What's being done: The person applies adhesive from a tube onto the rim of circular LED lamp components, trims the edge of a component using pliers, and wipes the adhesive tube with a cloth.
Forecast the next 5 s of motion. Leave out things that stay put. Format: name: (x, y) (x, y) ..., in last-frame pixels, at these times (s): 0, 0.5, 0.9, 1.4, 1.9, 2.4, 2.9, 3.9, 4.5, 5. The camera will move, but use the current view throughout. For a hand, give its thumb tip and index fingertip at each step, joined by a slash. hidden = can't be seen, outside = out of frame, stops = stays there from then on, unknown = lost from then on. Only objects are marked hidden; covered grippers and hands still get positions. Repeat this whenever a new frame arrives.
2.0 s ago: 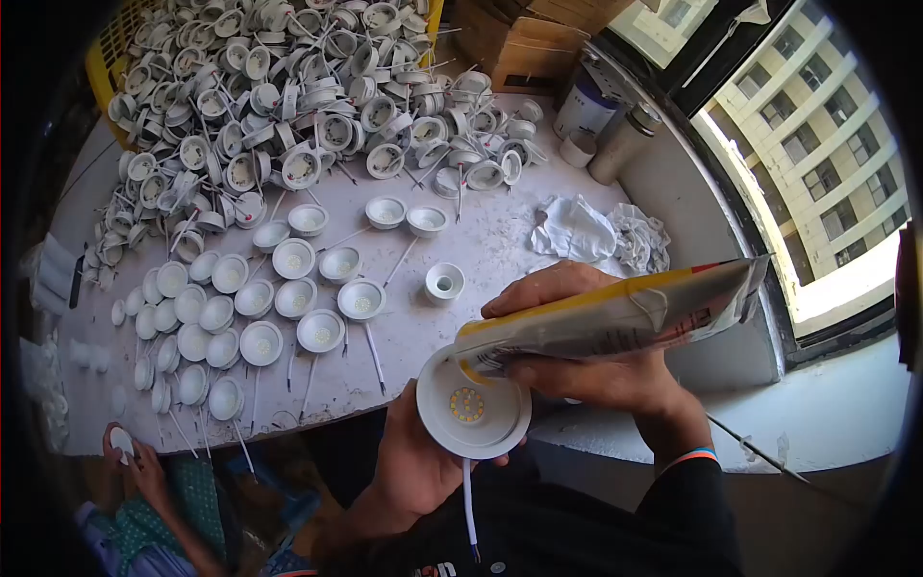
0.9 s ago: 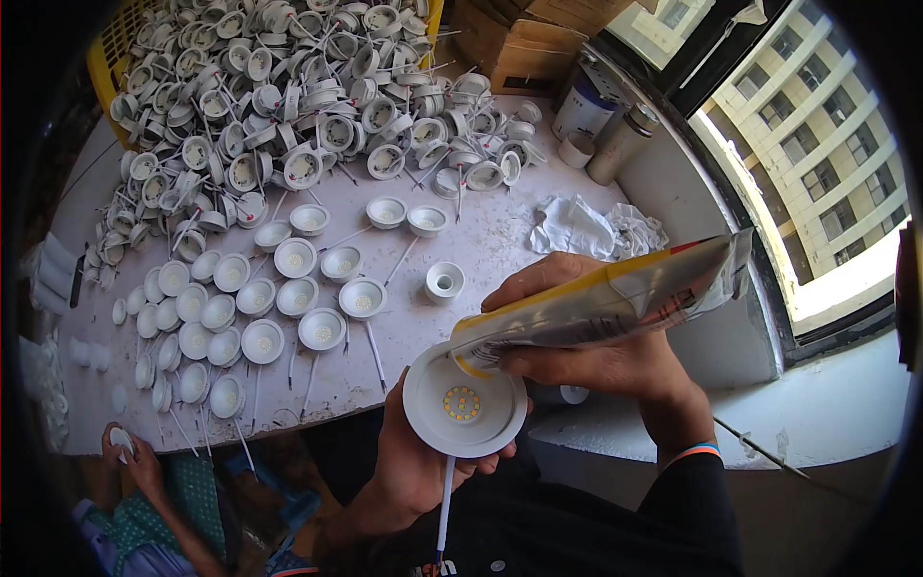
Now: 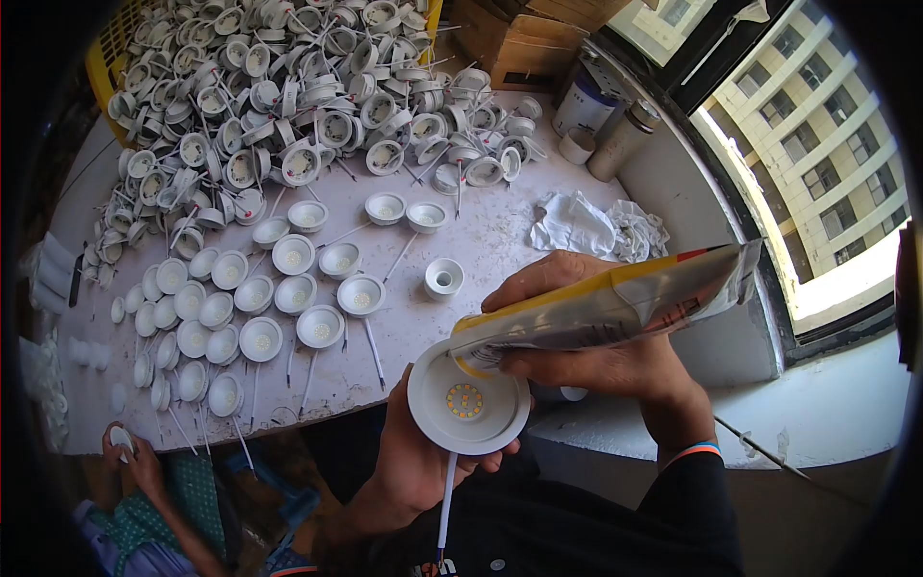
silver and yellow adhesive tube: (611, 308) (611, 309) (605, 301) (612, 302) (605, 305) (593, 299) (592, 294) (628, 285) (681, 316) (686, 380)
round white LED lamp with wire: (467, 397) (470, 396) (463, 395) (469, 397) (474, 396) (467, 396) (452, 392) (410, 408) (380, 436) (369, 421)
left hand: (398, 364)/(499, 369) (400, 363)/(500, 369) (396, 359)/(500, 362) (400, 358)/(501, 361) (403, 360)/(497, 375) (401, 359)/(485, 367) (374, 370)/(462, 362) (470, 481)/(329, 380) (465, 435)/(330, 468) (429, 423)/(363, 494)

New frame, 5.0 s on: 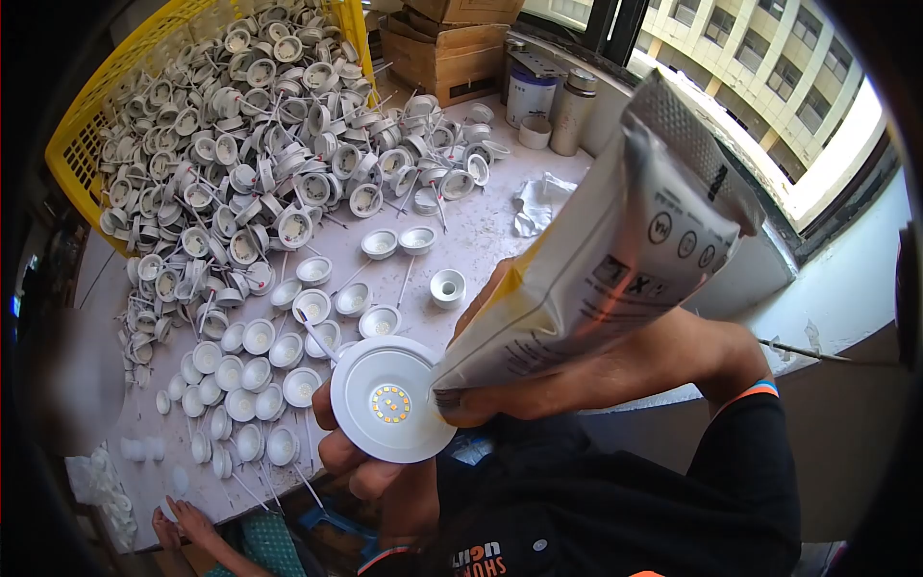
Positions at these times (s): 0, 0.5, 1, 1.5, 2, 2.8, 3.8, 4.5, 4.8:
silver and yellow adhesive tube: (591, 267) (522, 221) (518, 229) (490, 229) (493, 232) (536, 239) (640, 229) (598, 220) (603, 225)
round white LED lamp with wire: (392, 400) (351, 344) (260, 424) (201, 490) (201, 491) (202, 480) hidden hidden hidden
left hand: (441, 389)/(395, 455) (307, 365)/(338, 326) (231, 446)/(255, 408) (189, 504)/(200, 489) (184, 496)/(200, 494) (205, 498)/(194, 483) (526, 218)/(518, 217) (552, 212)/(549, 209) (554, 208)/(553, 208)
right hand: (491, 416)/(470, 355) (496, 255)/(470, 244) (509, 235)/(492, 233) (482, 237)/(467, 237) (486, 243)/(472, 240) (518, 245)/(512, 246) (624, 222)/(618, 225) (577, 216)/(573, 216) (577, 223)/(577, 211)

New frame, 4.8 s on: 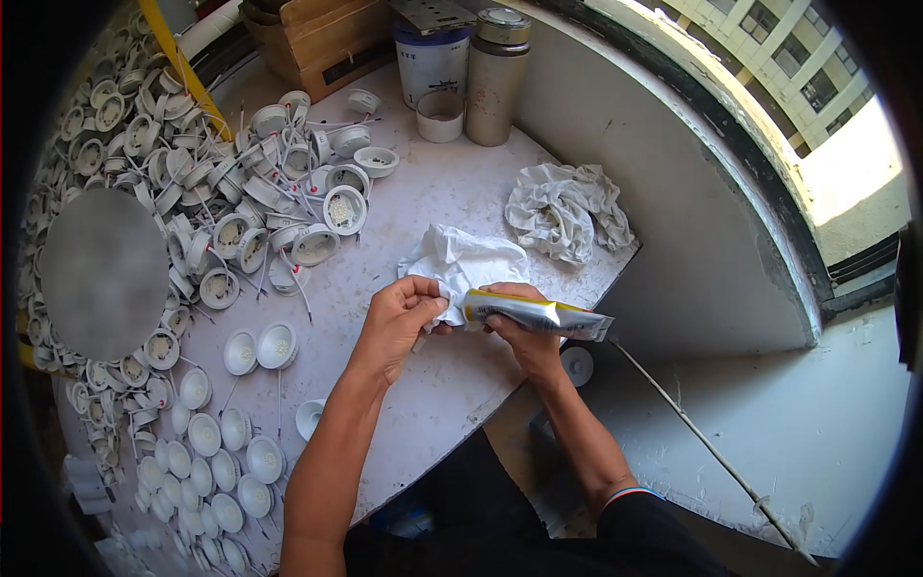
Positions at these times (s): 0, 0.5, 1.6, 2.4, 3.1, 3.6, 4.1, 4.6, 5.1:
silver and yellow adhesive tube: (535, 314) (572, 345) outside (350, 551) (292, 530) (273, 567) outside outside outside
round white LED lamp with wire: (201, 558) (201, 558) (201, 558) (201, 558) (199, 560) outside outside outside outside
white cloth: (464, 264) (465, 277) (427, 276) stops
left hand: (442, 301)/(444, 293) (428, 326)/(418, 296) outside outside (201, 556)/(206, 561) outside outside outside/(261, 561) outside
right hand: (487, 318)/(490, 291) (562, 355)/(529, 316) outside (341, 567)/(318, 506) (284, 529)/(275, 507) (263, 575)/(257, 530) outside/(269, 570) outside/(250, 544) outside

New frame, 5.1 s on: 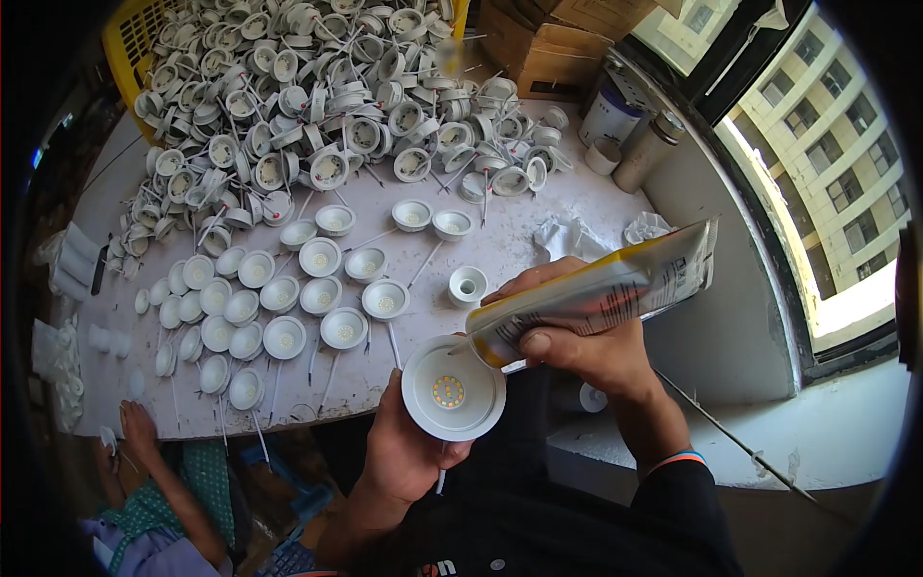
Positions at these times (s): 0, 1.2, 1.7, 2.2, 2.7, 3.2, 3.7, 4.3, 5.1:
silver and yellow adhesive tube: (594, 293) (575, 321) (572, 336) (576, 325) (579, 316) (577, 317) (606, 330) (610, 373) (555, 318)
round white LED lamp with wire: (453, 388) (452, 413) (451, 411) (446, 415) (425, 416) (395, 427) (382, 445) (337, 453) (364, 384)
left hand: (386, 368)/(456, 356) (375, 382)/(469, 390) (377, 381)/(471, 393) (377, 384)/(468, 395) (343, 407)/(439, 385) (392, 474)/(373, 365) (466, 445)/(352, 411) (449, 445)/(329, 422) (324, 414)/(358, 342)
right hand: (530, 343)/(514, 292) (486, 391)/(477, 327) (475, 393)/(465, 340) (470, 395)/(464, 337) (466, 388)/(460, 334) (449, 405)/(441, 331) (456, 454)/(449, 358) (427, 493)/(429, 408) (463, 393)/(448, 339)

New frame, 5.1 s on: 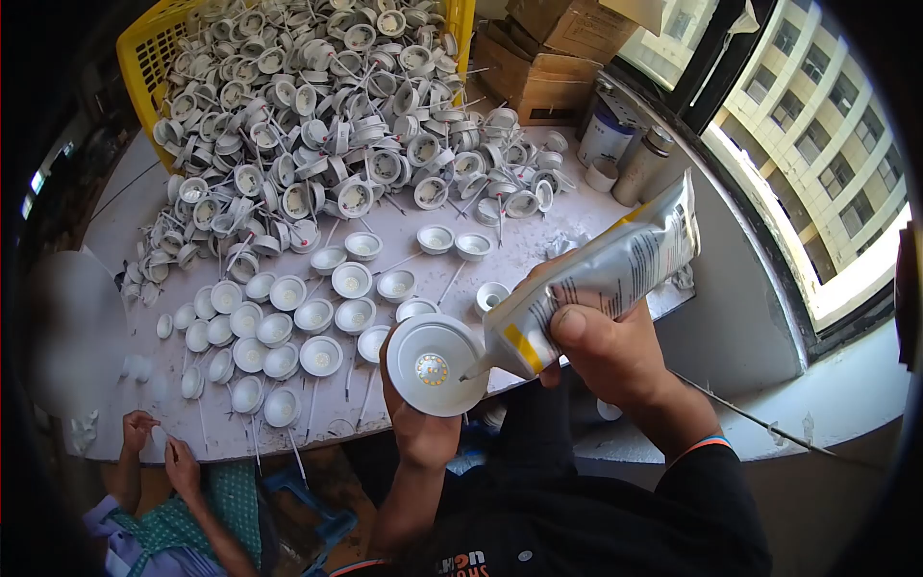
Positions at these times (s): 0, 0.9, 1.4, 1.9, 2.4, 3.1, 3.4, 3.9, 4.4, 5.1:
silver and yellow adhesive tube: (598, 277) (503, 277) (465, 281) (453, 288) (466, 309) (485, 299) (490, 294) (481, 281) (631, 273) (614, 282)
round white LED lamp with wire: (437, 365) (291, 399) (264, 402) (286, 398) (387, 394) (209, 427) (188, 433) (181, 422) hidden hidden
left hand: (397, 398)/(418, 339) (261, 411)/(293, 381) (240, 420)/(263, 404) (255, 412)/(288, 393) (335, 407)/(382, 374) (195, 446)/(212, 426) (176, 441)/(190, 435) (193, 426)/(175, 432) (201, 385)/(171, 376) (193, 380)/(173, 381)
right hand: (545, 333)/(520, 307) (487, 285)/(480, 286) (447, 294)/(448, 293) (434, 299)/(432, 304) (411, 329)/(413, 282) (440, 316)/(445, 275) (444, 307)/(448, 272) (446, 302)/(435, 291) (602, 268)/(598, 263) (594, 286)/(597, 284)

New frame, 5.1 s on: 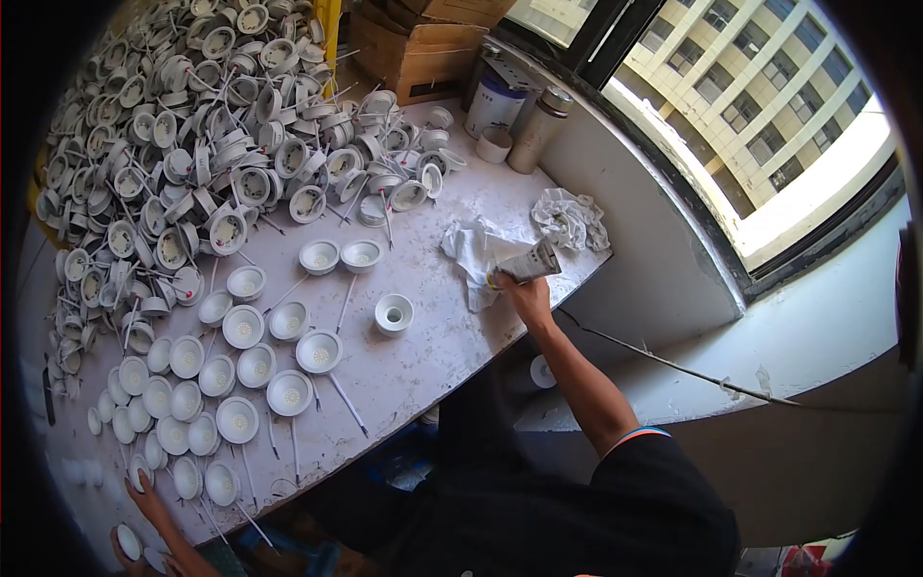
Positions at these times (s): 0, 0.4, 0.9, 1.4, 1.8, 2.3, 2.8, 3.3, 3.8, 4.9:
silver and yellow adhesive tube: (525, 265) (531, 261) (567, 265) (604, 256) (592, 256) (528, 277) (458, 335) (491, 330) (497, 371) (503, 385)
round white LED lamp with wire: (140, 472) (139, 472) (135, 464) (132, 462) (119, 496) (321, 442) (390, 432) (394, 451) (415, 481) (416, 476)
left hand: (138, 472)/(122, 478) (145, 472)/(126, 474) (140, 466)/(124, 469) (137, 458)/(126, 461) (130, 491)/(123, 486) (324, 489)/(314, 442) (339, 451)/(395, 424) (325, 453)/(405, 423) (333, 472)/(432, 447) (335, 465)/(435, 446)
right hand: (502, 275)/(506, 270) (508, 273)/(504, 278) (542, 275)/(538, 273) (579, 258)/(567, 261) (594, 244)/(579, 255) (533, 284)/(492, 281) (452, 354)/(417, 354) (450, 412)/(413, 339) (420, 494)/(394, 423) (414, 476)/(385, 423)

